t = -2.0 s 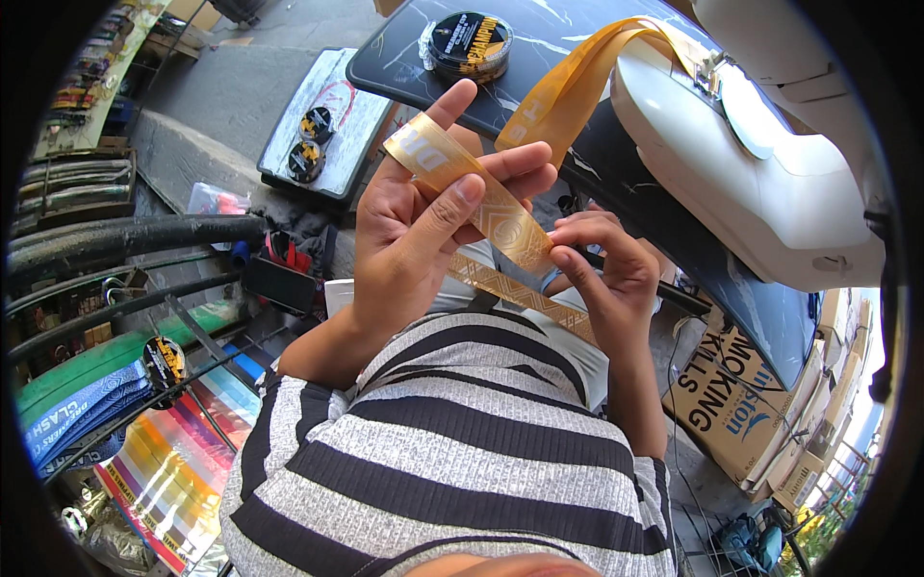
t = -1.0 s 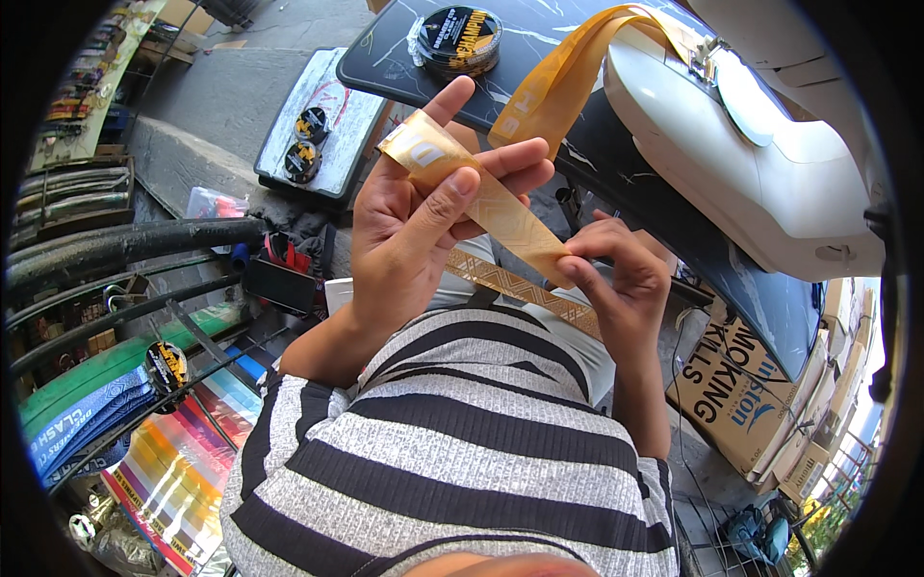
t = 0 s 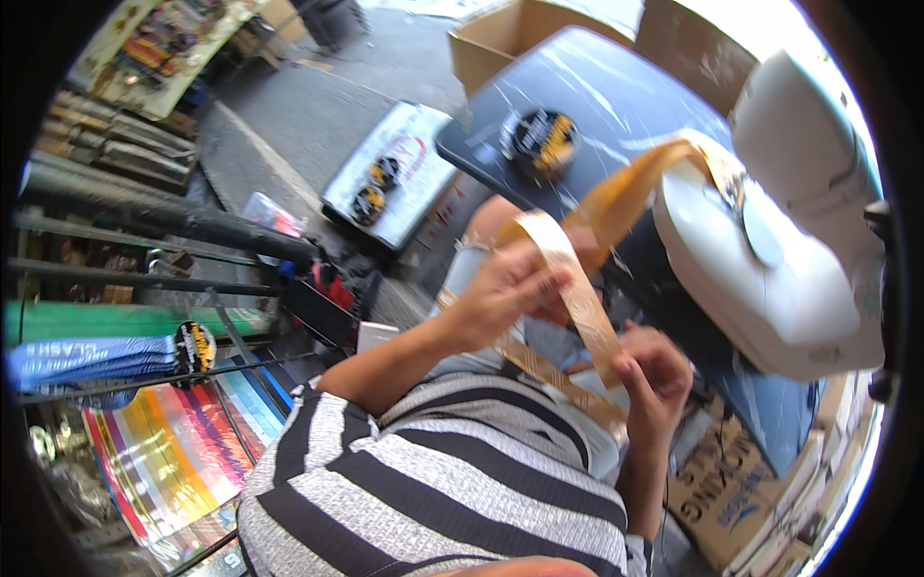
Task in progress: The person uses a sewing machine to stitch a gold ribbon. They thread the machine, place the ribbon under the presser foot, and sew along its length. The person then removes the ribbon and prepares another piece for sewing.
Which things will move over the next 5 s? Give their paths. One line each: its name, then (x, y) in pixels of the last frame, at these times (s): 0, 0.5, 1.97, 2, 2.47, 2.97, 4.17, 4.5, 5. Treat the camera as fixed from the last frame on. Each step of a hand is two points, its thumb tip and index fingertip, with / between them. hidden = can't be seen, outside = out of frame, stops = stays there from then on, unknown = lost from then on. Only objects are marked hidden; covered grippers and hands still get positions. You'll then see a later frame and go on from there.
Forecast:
gold printed ribbon: (569, 274) (593, 346) (608, 278) (607, 276) (571, 276) (598, 290) (656, 385) (648, 386) (641, 380)
round medal with white back: (543, 137) (543, 137) (543, 137) (543, 137) (544, 137) (679, 277) (712, 382) (703, 389) (702, 389)
left hand: (569, 267)/(582, 247) (598, 364)/(638, 366) (592, 285)/(602, 292) (586, 280)/(595, 289) (549, 283)/(559, 294) (582, 288)/(584, 300) (647, 372)/(640, 378) (639, 373)/(637, 374) (628, 371)/(624, 369)
right hand: (614, 362)/(618, 363) (636, 345)/(626, 356) (635, 258)/(633, 247) (637, 240)/(632, 230) (522, 161)/(559, 132) (703, 244)/(704, 223) (727, 368)/(716, 320) (712, 368)/(701, 327) (706, 373)/(704, 327)

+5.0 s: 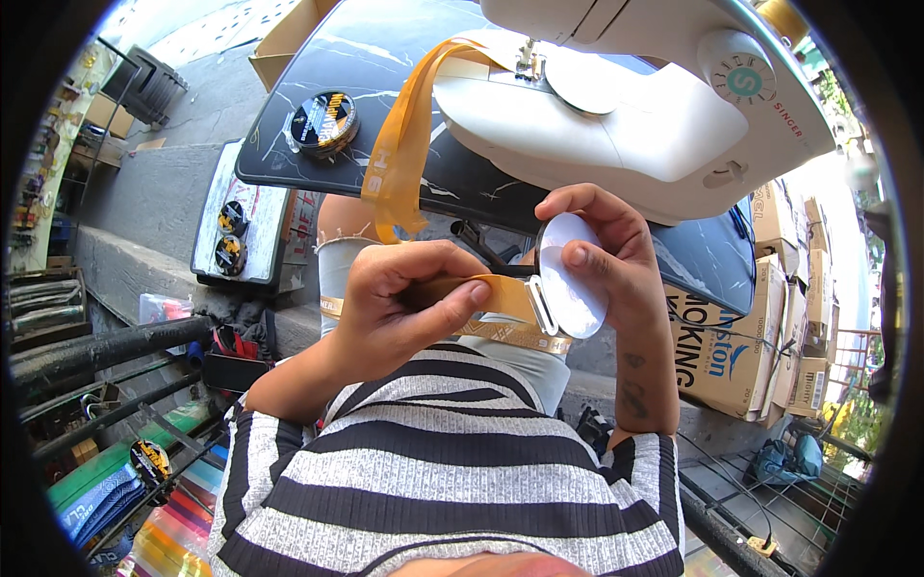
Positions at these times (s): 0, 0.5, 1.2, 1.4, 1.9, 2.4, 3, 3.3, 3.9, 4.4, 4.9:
gold printed ribbon: (500, 296) (502, 286) (507, 283) (507, 284) (501, 285) (514, 295) (518, 294) (518, 289) (510, 297) (483, 288) (484, 281)
round medal with white back: (572, 274) (562, 268) (542, 258) (530, 262) (522, 263) (530, 267) (524, 268) (522, 267) (552, 265) (576, 272) (568, 274)
left hand: (476, 294)/(477, 293) (477, 274)/(490, 285) (486, 274)/(497, 285) (483, 276)/(494, 287) (483, 285)/(474, 292) (493, 297)/(480, 302) (494, 295)/(492, 296) (494, 295)/(494, 296) (500, 299)/(485, 300) (512, 305)/(485, 289) (512, 302)/(487, 298)
right hand: (564, 255)/(543, 209) (560, 280)/(545, 198) (549, 271)/(525, 200) (538, 271)/(515, 200) (540, 267)/(509, 203) (549, 282)/(516, 206) (543, 279)/(513, 206) (536, 278)/(514, 208) (513, 296)/(553, 215) (525, 294)/(584, 226) (518, 335)/(544, 255)

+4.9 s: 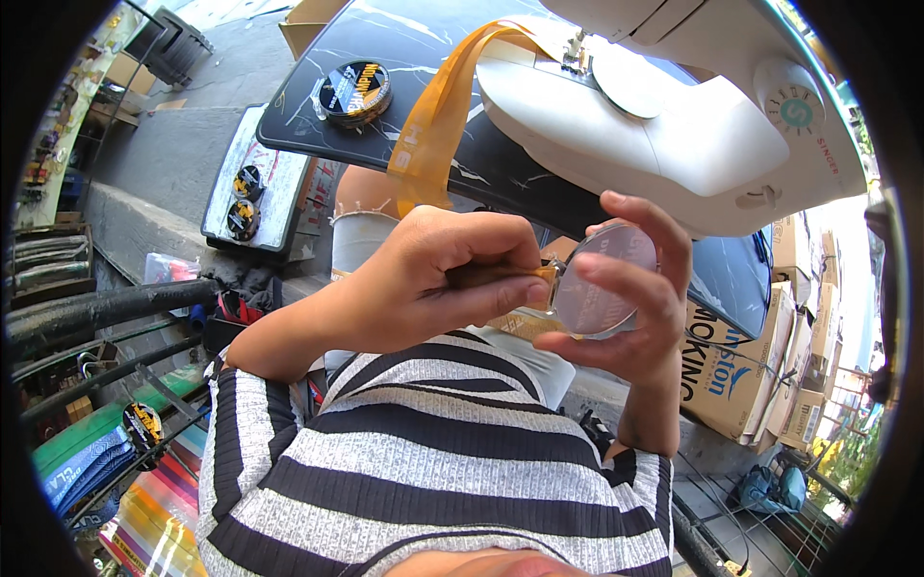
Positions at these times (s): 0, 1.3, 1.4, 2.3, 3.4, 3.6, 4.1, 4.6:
gold printed ribbon: (513, 274) (580, 276) (585, 280) (551, 263) (570, 116) (565, 89) stops
round medal with white back: (603, 278) (623, 284) (624, 287) (632, 276) (628, 150) (626, 116) (620, 105) (621, 102)
left hand: (539, 299)/(513, 292) (579, 274)/(578, 276) (578, 279)/(576, 280) (566, 203)/(564, 258) (565, 109)/(546, 101) (555, 87)/(535, 56) (558, 82)/(538, 67) (547, 81)/(529, 67)
right hand: (538, 333)/(579, 255) (559, 331)/(602, 269) (558, 331)/(602, 269) (571, 305)/(572, 272) (604, 181)/(596, 124) (593, 138)/(592, 90) (606, 132)/(594, 92) (609, 130)/(592, 89)

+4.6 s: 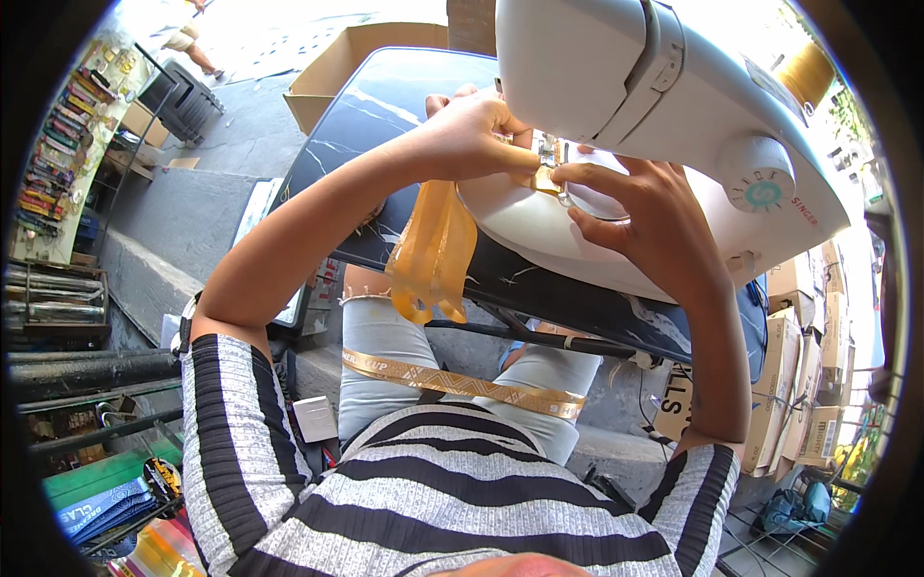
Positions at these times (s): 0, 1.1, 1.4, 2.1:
gold printed ribbon: (541, 179) (544, 173) (545, 172) (531, 151)
left hand: (529, 171)/(513, 155) (530, 161)/(511, 162) (531, 160)/(514, 159) (535, 148)/(518, 149)
right hand: (588, 217)/(569, 180) (589, 211)/(577, 179) (587, 212)/(577, 174) (584, 198)/(605, 159)

